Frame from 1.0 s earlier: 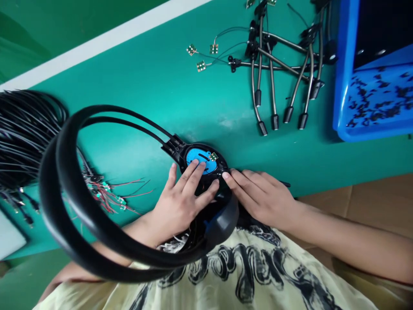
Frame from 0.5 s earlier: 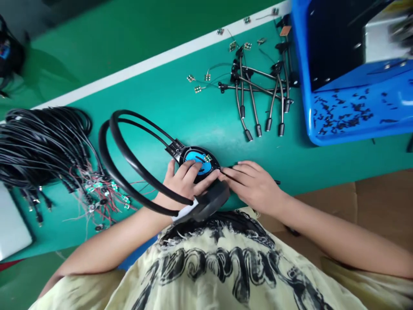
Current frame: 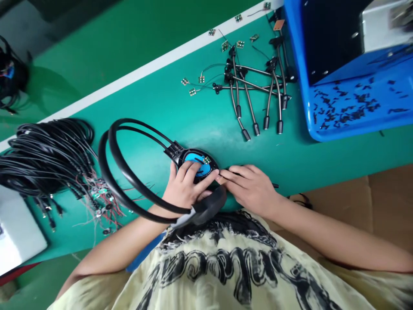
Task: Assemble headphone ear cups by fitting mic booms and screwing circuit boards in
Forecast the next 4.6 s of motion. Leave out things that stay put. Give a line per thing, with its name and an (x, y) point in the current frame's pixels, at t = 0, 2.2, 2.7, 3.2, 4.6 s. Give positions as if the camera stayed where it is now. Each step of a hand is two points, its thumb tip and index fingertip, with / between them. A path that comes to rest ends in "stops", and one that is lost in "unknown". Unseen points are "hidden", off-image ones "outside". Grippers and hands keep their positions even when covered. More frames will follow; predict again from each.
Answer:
black headset with blue ear cup insert and mic boom: (177, 177) (199, 165) (201, 172) (203, 165) (203, 165)
coiled black cable with small circuit board: hidden hidden (141, 129) (141, 135) (122, 149)
right hand: (228, 186)/(219, 181) (201, 143)/(182, 144) (192, 147)/(174, 139) unknown

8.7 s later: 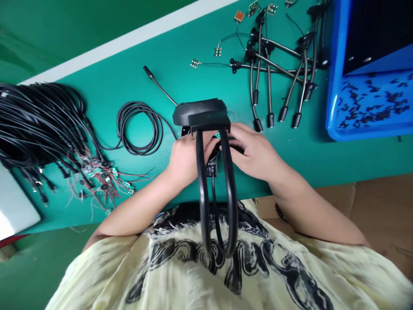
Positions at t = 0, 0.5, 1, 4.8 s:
black headset with blue ear cup insert and mic boom: (208, 148) (192, 152) (188, 148) (193, 152)
left hand: (217, 140)/(215, 130) (213, 139)/(212, 128) (209, 138)/(207, 126) (215, 137)/(212, 135)

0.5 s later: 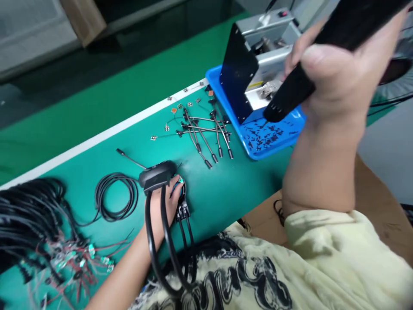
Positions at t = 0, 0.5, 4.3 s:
black electric screwdriver: (336, 43) (383, 6) (181, 112)
right hand: (334, 20)/outside (339, 15)/outside (161, 173)/(168, 138)

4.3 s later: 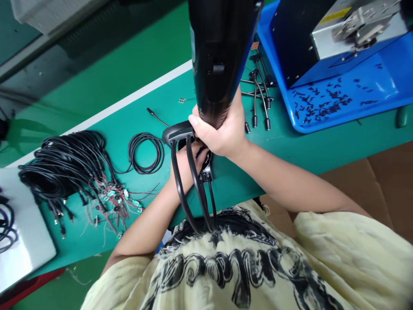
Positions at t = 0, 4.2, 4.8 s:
black electric screwdriver: (219, 56) (199, 73) (192, 64)
right hand: (193, 121)/(206, 76) (173, 106)/(186, 54) (179, 108)/(185, 63)

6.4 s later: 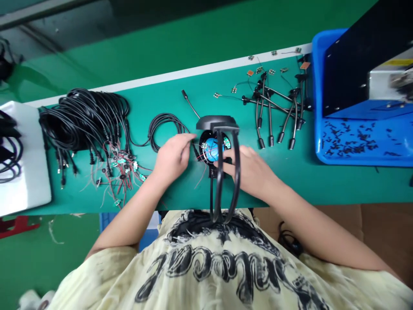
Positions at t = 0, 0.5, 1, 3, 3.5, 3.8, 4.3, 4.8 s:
black headset with blue ear cup insert and mic boom: (218, 155) (221, 155) (219, 154) (224, 142) (223, 142) (223, 143) (226, 143) (230, 147)
left hand: (192, 146)/(199, 138) (186, 154)/(190, 145) (186, 156)/(189, 155) (211, 144)/(221, 115) (211, 147)/(218, 119) (212, 144)/(220, 117) (212, 146)/(220, 114) (206, 145)/(213, 129)
right hand: (226, 166)/(216, 163) (228, 180)/(224, 175) (221, 172)/(215, 164) (222, 123)/(225, 126) unknown

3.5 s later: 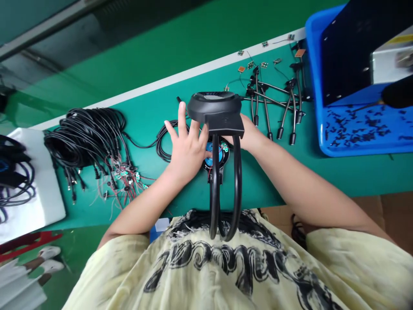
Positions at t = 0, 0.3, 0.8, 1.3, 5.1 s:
black headset with blue ear cup insert and mic boom: (219, 146) (220, 146) (225, 145) (231, 147) hidden
black headset with blue ear cup insert: hidden hidden hidden outside (186, 152)
left hand: (209, 150)/(212, 122) (210, 148)/(214, 121) (210, 150)/(213, 117) (203, 151)/(208, 134) (190, 217)/(162, 188)

